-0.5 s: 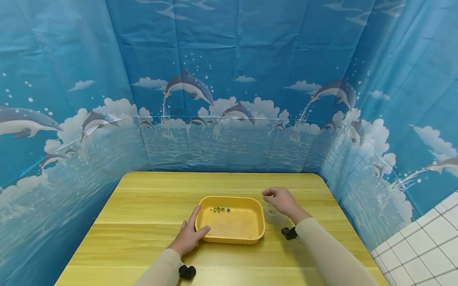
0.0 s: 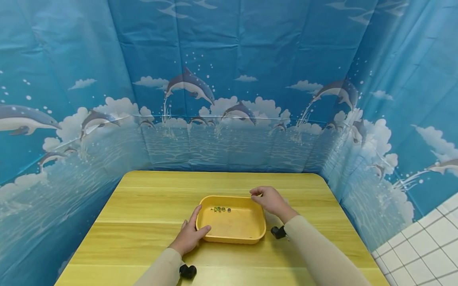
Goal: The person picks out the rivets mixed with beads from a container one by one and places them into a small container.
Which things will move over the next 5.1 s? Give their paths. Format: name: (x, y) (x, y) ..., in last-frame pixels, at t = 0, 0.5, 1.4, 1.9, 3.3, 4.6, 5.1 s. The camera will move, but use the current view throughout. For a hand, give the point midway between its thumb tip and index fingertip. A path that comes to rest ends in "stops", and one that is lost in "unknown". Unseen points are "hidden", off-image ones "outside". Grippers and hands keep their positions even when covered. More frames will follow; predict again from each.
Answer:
right hand: (257, 195) (247, 196) (232, 199) (224, 198) (216, 209) (214, 215) (215, 216)

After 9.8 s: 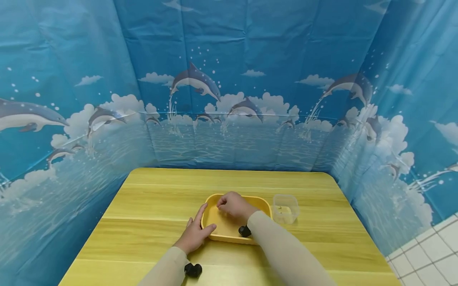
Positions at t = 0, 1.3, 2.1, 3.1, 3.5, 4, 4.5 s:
small metal rivet: (218, 207) (267, 195) (283, 200) hidden hidden hidden hidden
right hand: (225, 208) (274, 196) (290, 200) (290, 200) (286, 197) (267, 195) (248, 199)

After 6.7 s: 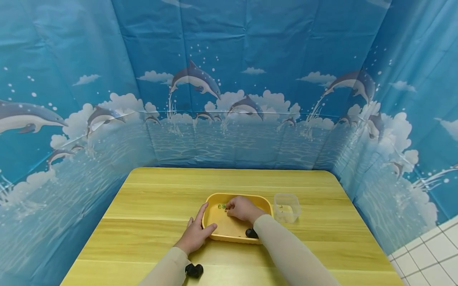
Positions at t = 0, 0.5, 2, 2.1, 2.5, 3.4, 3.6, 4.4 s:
small metal rivet: hidden hidden hidden hidden hidden (229, 210) (229, 210) (241, 198)

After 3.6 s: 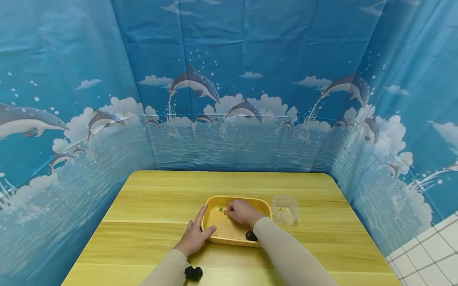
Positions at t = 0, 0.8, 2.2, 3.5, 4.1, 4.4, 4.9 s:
small metal rivet: (228, 211) (240, 200) (270, 196) (282, 202) (282, 202) hidden hidden
right hand: (234, 215) (248, 201) (277, 196) (289, 202) stops

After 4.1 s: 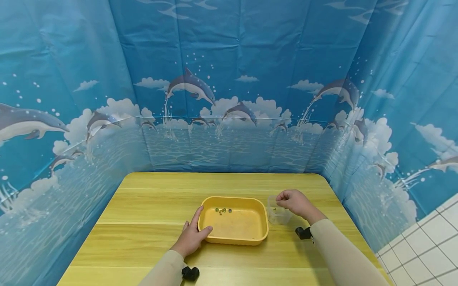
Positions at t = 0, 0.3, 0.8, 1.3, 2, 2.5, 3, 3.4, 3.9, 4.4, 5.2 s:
right hand: (284, 202) (284, 202) (283, 200) (268, 197) (241, 198) (232, 201) (226, 205) (227, 210) (226, 214) (227, 217) (227, 218)

